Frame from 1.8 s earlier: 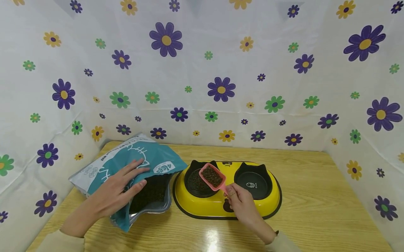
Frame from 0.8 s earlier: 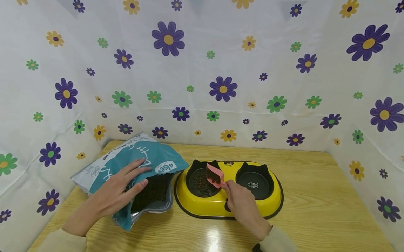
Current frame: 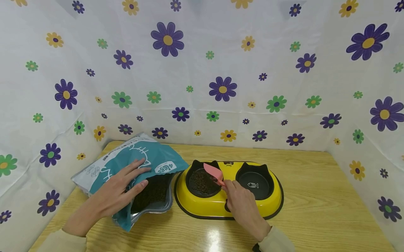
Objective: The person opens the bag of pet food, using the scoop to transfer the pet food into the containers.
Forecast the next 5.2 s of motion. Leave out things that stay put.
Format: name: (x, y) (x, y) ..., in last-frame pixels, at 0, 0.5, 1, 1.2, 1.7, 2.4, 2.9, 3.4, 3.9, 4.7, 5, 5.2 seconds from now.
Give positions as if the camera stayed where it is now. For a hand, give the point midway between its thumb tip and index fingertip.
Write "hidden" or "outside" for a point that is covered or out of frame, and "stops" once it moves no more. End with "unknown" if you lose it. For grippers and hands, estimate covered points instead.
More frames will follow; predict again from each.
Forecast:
pink plastic scoop: (214, 174) (213, 175) (213, 175) (209, 178) (194, 191) (169, 199) (167, 194) (165, 193) (162, 196) stops
right hand: (216, 184) (215, 184) (215, 185) (212, 187) (201, 197) (176, 205) (167, 204) (164, 202) (164, 199) (162, 198) stops

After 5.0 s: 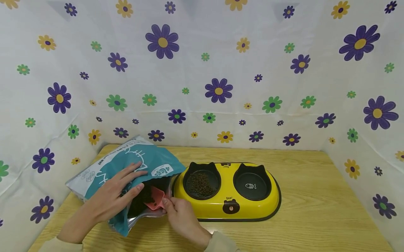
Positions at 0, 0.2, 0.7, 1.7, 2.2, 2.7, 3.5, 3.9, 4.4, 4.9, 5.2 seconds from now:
pink plastic scoop: (156, 199) (157, 198) (156, 194) (171, 199) (189, 193) (207, 183) (213, 178) stops
right hand: (160, 200) (161, 199) (163, 197) (180, 205) (196, 199) (210, 190) (214, 184) (214, 184) stops

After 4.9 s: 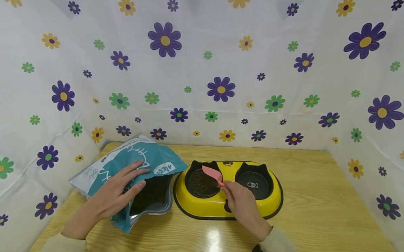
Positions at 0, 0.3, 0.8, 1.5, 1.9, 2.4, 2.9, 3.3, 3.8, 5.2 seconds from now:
pink plastic scoop: (213, 175) (213, 176) (210, 177) (209, 177) (212, 176) (203, 182) (171, 197) (161, 200) (161, 197) (157, 195)
right hand: (214, 186) (215, 185) (214, 185) (216, 185) (216, 188) (207, 190) (182, 202) (167, 203) (162, 199) (164, 198)

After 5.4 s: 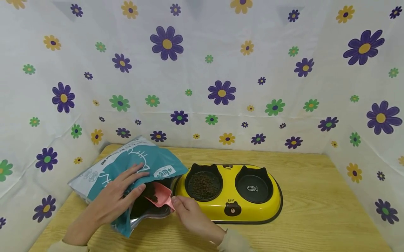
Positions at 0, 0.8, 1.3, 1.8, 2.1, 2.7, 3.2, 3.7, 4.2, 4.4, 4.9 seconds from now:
pink plastic scoop: (159, 195) (169, 196) (190, 188) (207, 186) (213, 180) stops
right hand: (168, 200) (182, 201) (199, 194) (209, 191) (214, 189) (216, 188) (216, 188) (218, 185) (216, 186) stops

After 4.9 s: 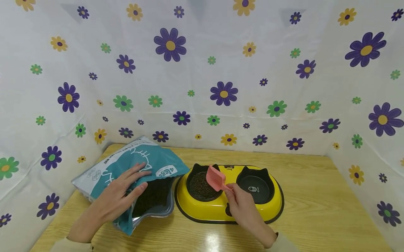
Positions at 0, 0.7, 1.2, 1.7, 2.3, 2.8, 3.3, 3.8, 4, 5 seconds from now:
pink plastic scoop: (217, 180) (213, 182) (211, 176) (173, 197) (165, 188) (160, 198) (157, 201) (159, 201) (159, 201) (211, 180)
right hand: (216, 188) (214, 187) (212, 183) (181, 201) (167, 196) (162, 202) (160, 203) (164, 203) (167, 203) (216, 186)

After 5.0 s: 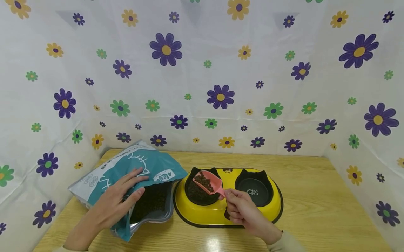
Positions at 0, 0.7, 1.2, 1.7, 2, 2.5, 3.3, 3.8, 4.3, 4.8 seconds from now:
pink plastic scoop: (209, 183) (218, 183) (217, 187) (217, 182) (215, 184) (217, 183) (176, 205) (163, 201) (161, 194) (159, 200)
right hand: (214, 190) (221, 189) (219, 193) (219, 193) (217, 192) (218, 191) (186, 210) (170, 208) (166, 201) (162, 205)

